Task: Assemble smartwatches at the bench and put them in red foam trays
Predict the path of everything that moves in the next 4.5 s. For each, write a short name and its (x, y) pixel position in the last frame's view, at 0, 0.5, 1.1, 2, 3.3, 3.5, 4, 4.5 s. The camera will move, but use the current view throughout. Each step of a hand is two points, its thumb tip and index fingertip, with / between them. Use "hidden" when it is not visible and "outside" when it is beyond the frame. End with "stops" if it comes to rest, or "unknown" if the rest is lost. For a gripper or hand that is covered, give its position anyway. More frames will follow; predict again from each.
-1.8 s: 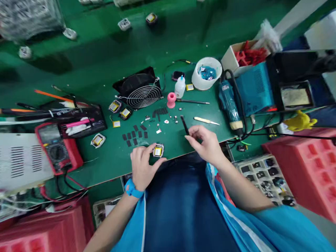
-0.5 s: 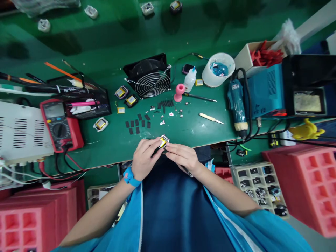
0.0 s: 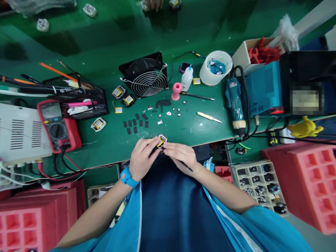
black tweezers: (183, 163) (185, 157) (185, 157) (182, 160) (183, 151) (181, 154) (183, 138) (187, 136)
left hand: (159, 149)/(162, 140) (162, 138)/(166, 136) (156, 147)/(162, 142) (154, 146)/(159, 144) (156, 144)/(159, 143) (156, 144)/(159, 143) (157, 147)/(160, 143) (161, 150)/(164, 145)
right hand: (168, 156)/(161, 154) (169, 153)/(164, 153) (169, 151)/(162, 150) (167, 153)/(160, 153) (167, 151)/(162, 147) (167, 151)/(160, 149) (170, 138)/(167, 139) (173, 136)/(173, 138)

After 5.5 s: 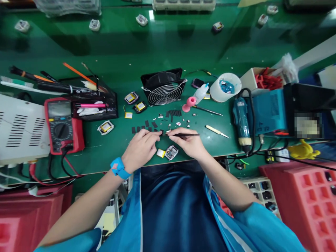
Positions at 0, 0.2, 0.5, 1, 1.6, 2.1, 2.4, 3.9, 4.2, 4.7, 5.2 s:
open smartwatch case: (171, 152) (171, 152) (172, 152) (164, 151) (168, 152) (168, 154) (169, 153) stops
black tweezers: (182, 134) (197, 129) (197, 134) (198, 138) (198, 138) (198, 138) (197, 138) (201, 146) (198, 140) (201, 138) (205, 145)
tiny metal component: (188, 126) (188, 126) (188, 126) (188, 126) (188, 126) (188, 126) (188, 126) (188, 126) (185, 133) (192, 129) (184, 143)
left hand: (154, 143)/(160, 143) (158, 147)/(162, 145) (161, 157)/(169, 154) (157, 152)/(158, 153) (162, 160)/(165, 158) (162, 161)/(166, 160) (164, 160)/(167, 159) (163, 159)/(168, 159) (166, 156)/(165, 157) (166, 155)/(162, 160) (166, 155)/(161, 161)
right hand: (169, 136)/(169, 137) (186, 133)/(187, 140) (195, 135)/(202, 136) (161, 157)/(164, 152) (169, 158)/(165, 158) (180, 152)/(177, 148) (195, 141)/(198, 139) (187, 145)/(184, 147) (190, 136)/(186, 139) (192, 137)/(189, 138) (189, 146)/(188, 146)

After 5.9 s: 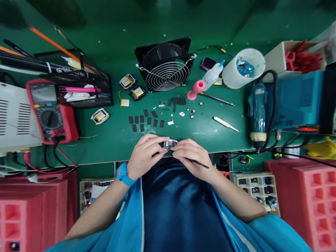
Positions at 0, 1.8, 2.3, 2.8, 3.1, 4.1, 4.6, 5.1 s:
black tweezers: (192, 160) (213, 133) stops
right hand: (176, 157)/(170, 159) outside outside (210, 167)/(208, 164) (172, 182)/(171, 183) (172, 171)/(172, 172) (170, 171)/(171, 173) (167, 173)/(168, 177)

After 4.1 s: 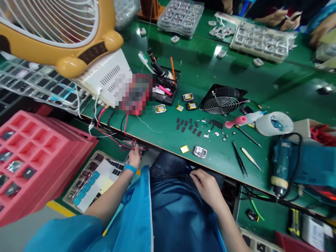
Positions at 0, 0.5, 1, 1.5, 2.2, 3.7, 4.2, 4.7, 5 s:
red multimeter probe: hidden hidden hidden (150, 164) hidden hidden hidden (206, 179) (253, 171)
black multimeter probe: hidden hidden hidden (146, 160) hidden hidden hidden (186, 178) (159, 124)
right hand: (192, 173)/(189, 176) (190, 173)/(188, 177) (185, 175)/(184, 179) (152, 186)/(149, 184) (183, 190)/(183, 191) unknown

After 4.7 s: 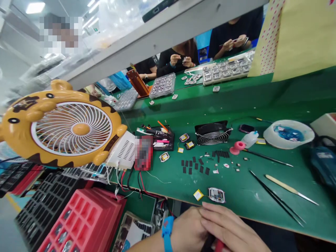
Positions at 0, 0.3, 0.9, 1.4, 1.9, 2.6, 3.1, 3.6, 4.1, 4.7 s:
red multimeter probe: (219, 246) (278, 224) (251, 206) (249, 202) (249, 201) (251, 202) (251, 203) (249, 203) stops
black multimeter probe: (208, 243) (162, 181) (196, 190) (197, 187) (196, 181) (202, 181) stops
left hand: (226, 242)/(232, 232) (174, 177)/(181, 178) (208, 191)/(213, 189) (213, 192)/(213, 192) (212, 190)/(213, 188) (215, 190)/(217, 189) stops
right hand: (215, 250)/(201, 225) (259, 207)/(255, 221) (232, 200)/(230, 195) (230, 198)/(232, 201) (230, 197)/(233, 200) (230, 197)/(233, 200) (229, 197)/(231, 200) stops

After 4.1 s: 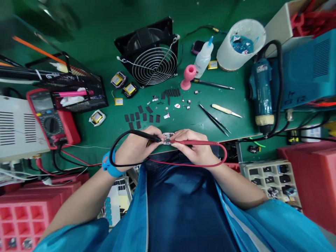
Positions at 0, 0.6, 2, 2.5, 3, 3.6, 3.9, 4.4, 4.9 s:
open smartwatch case: (167, 138) (167, 138) (170, 141) (169, 138) (169, 138) (164, 145) (164, 143) (168, 139) (168, 138)
yellow-edged watch battery: hidden hidden (153, 149) (154, 145) (154, 145) (151, 140) (151, 138) (167, 149) (166, 151)
red multimeter probe: (191, 142) (190, 143) (186, 153) hidden hidden hidden hidden hidden hidden
black multimeter probe: (146, 136) (147, 136) (132, 157) hidden hidden hidden hidden hidden hidden
left hand: (161, 140)/(163, 140) (161, 140)/(163, 140) (146, 158)/(148, 154) (136, 180)/(135, 181) unknown
right hand: (173, 146)/(175, 148) (173, 146)/(174, 148) (170, 155)/(166, 153) unknown

